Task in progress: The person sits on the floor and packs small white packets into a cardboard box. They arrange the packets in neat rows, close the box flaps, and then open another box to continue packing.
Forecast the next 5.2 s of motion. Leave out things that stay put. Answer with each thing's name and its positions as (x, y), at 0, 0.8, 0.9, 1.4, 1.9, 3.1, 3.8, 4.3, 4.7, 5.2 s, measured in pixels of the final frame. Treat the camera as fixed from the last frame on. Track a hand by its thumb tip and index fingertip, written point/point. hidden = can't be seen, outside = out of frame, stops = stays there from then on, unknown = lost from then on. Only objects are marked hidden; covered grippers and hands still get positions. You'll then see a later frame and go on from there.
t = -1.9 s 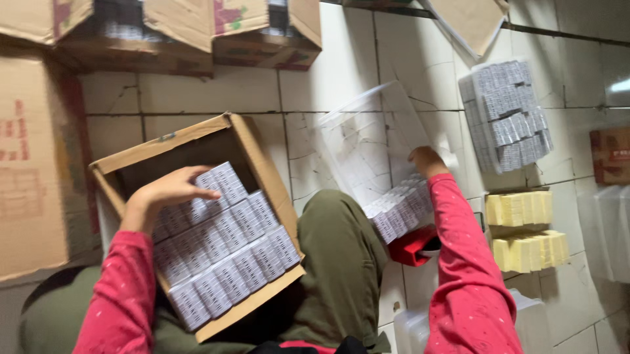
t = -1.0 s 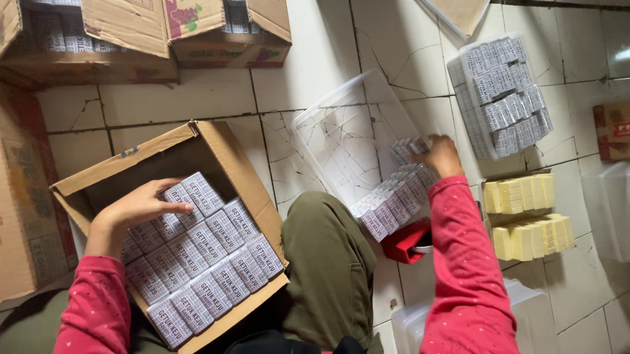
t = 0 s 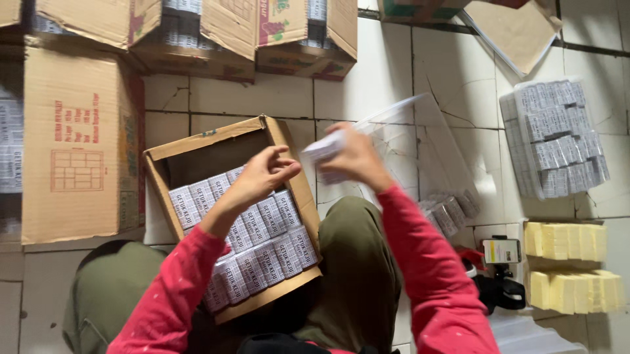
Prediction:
bunch of white packets: (327, 155) (268, 157) (268, 156) (270, 165) (271, 166) (267, 175) stops
bunch of white packets: hidden hidden hidden hidden (456, 197) (452, 210) (266, 158) (193, 168) (163, 167) (163, 167)
left hand: (301, 167)/(287, 147) (278, 161)/(263, 159) (275, 160)/(261, 159) (270, 167)/(260, 165) (278, 167)/(252, 173) (167, 169)/(167, 135) (150, 150)/(157, 139) (156, 149)/(164, 137) (157, 169)/(162, 138) (149, 167)/(152, 142)
right hand: (318, 170)/(328, 133) (263, 204)/(267, 189) (258, 193)/(266, 178) (445, 181)/(442, 176) (462, 192)/(463, 188) (461, 214)/(452, 196) (293, 165)/(284, 168) (182, 162)/(188, 164) (367, 189)/(368, 172) (446, 229)/(445, 229)

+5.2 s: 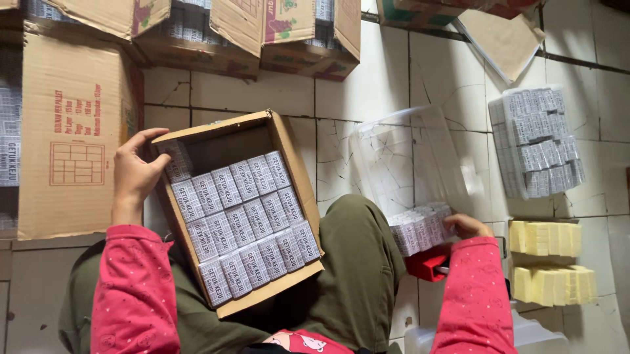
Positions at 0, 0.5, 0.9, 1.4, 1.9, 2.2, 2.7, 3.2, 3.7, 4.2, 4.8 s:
bunch of white packets: (441, 221) (361, 158) (206, 147) (193, 152) stops
bunch of white packets: hidden hidden hidden hidden (432, 229) (398, 172) (221, 146) (209, 146) stops
bunch of white packets: hidden hidden hidden hidden hidden hidden hidden hidden (420, 230) (230, 133) (230, 142)
left hand: (164, 157)/(168, 132) (158, 128)/(164, 122) (165, 125)/(165, 120) (178, 162)/(177, 122) (175, 155)/(165, 125) (169, 129)/(170, 123) (170, 124)/(170, 115) (186, 136)/(185, 127) (183, 136)/(179, 126) (168, 123)/(165, 118) (186, 136)/(187, 127)
right hand: (443, 224)/(442, 224) (363, 163)/(368, 145) (214, 150)/(214, 149) (409, 189)/(414, 171) (432, 230)/(425, 217) (403, 186)/(403, 144) (225, 143)/(227, 148) (408, 208)/(435, 190) (421, 233)/(417, 225) (239, 141)/(235, 130) (332, 186)/(328, 157)

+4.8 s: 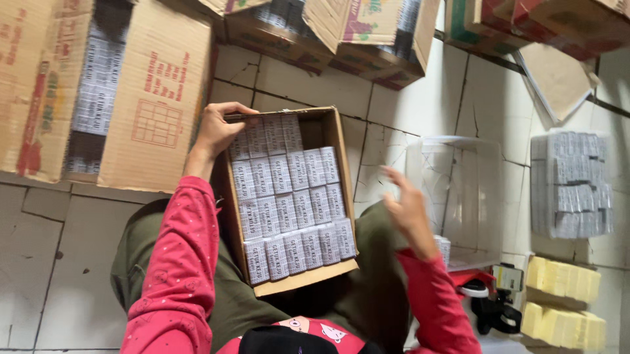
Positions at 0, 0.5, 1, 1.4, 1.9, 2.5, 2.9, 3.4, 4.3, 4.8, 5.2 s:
bunch of white packets: hidden (439, 255) (464, 229) (313, 130) (308, 133) stops
bunch of white packets: hidden (429, 253) (429, 253) (429, 253) (429, 253) (429, 253) (426, 253) (348, 153) (320, 129) stops
left hand: (257, 122)/(259, 113) (255, 122)/(260, 112) (250, 113)/(251, 106) (247, 108)/(244, 104) (258, 121)/(257, 113) (315, 152)/(317, 135) (317, 164)/(314, 134) (310, 166)/(308, 137) (311, 163)/(309, 139) (303, 160)/(302, 129) (287, 238)/(286, 227)
right hand: (385, 195)/(385, 166) (439, 263)/(430, 245) (458, 229)/(464, 222) (304, 137)/(310, 128) (319, 144)/(312, 133) (425, 251)/(436, 242) (421, 256)/(418, 244) (343, 154)/(341, 129) (328, 127)/(326, 127) (343, 172)/(335, 158) (342, 243)/(343, 222)

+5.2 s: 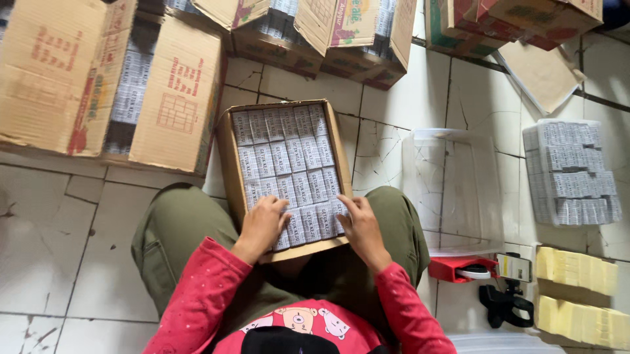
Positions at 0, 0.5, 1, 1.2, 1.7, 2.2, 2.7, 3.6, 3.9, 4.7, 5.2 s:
cardboard box of packets: (287, 180) (288, 180) (288, 180) (288, 180) (288, 180) (293, 180) (293, 176) (294, 148) (290, 145) (324, 147) (260, 125)
left hand: (289, 216)/(288, 207) (272, 218)/(273, 216) (265, 189)/(264, 185) (297, 212)/(292, 209) (294, 218)/(291, 215) (265, 195)/(245, 169) (274, 194)/(237, 175) (288, 104)/(275, 88) (253, 150)/(225, 152) (356, 222)/(346, 172) (245, 203)/(271, 150)
right hand: (339, 217)/(338, 197) (329, 208)/(328, 210) (325, 177)/(323, 172) (308, 208)/(308, 203) (311, 214)/(313, 214) (350, 237)/(354, 246) (330, 227)/(337, 219) (318, 213)/(325, 182) (322, 174)/(327, 165) (350, 175)/(366, 150) (277, 159)/(313, 134)

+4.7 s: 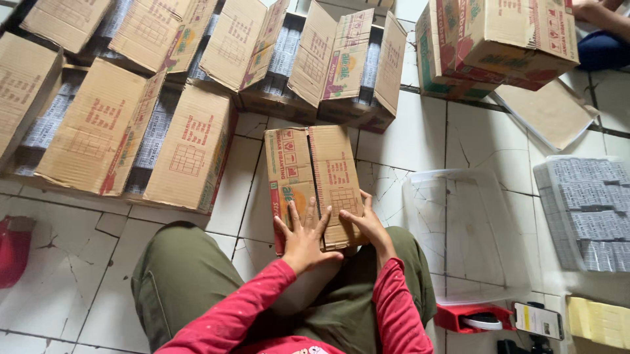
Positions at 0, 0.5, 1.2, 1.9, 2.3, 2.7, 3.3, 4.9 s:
cardboard box of packets: (315, 187) (259, 167) stops
clear plastic tub: (467, 236) (467, 236) (454, 224) outside outside outside stops
left hand: (340, 258)/(330, 210) (241, 238)/(263, 190) (248, 223)/(258, 189) (242, 220)/(261, 194) (241, 221)/(261, 193) (239, 224)/(256, 192) (338, 253)/(344, 227) (250, 332)/(246, 298)
right hand: (335, 212)/(353, 189) (269, 198)/(305, 175) (425, 258)/(421, 258) outside outside outside (496, 116)/(519, 119) unknown

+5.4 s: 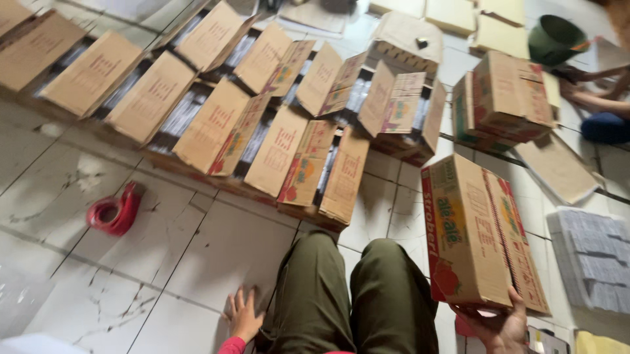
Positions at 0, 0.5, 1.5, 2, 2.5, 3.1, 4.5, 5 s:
red-printed Stroberi cardboard box: (477, 236) (444, 181) (436, 232) (424, 196) (428, 199) (425, 203) (420, 212) (419, 210)
left hand: (265, 305)/(255, 285) (404, 210)/(378, 190) (417, 207)/(420, 188) (428, 229)/(412, 194) (419, 217)/(409, 189) (416, 217)/(406, 187) (385, 227)/(369, 208) (387, 227)/(372, 210)
right hand: (509, 287)/(483, 281) (453, 228)/(462, 243) (431, 237)/(436, 203) (430, 237)/(453, 227) outside outside outside outside

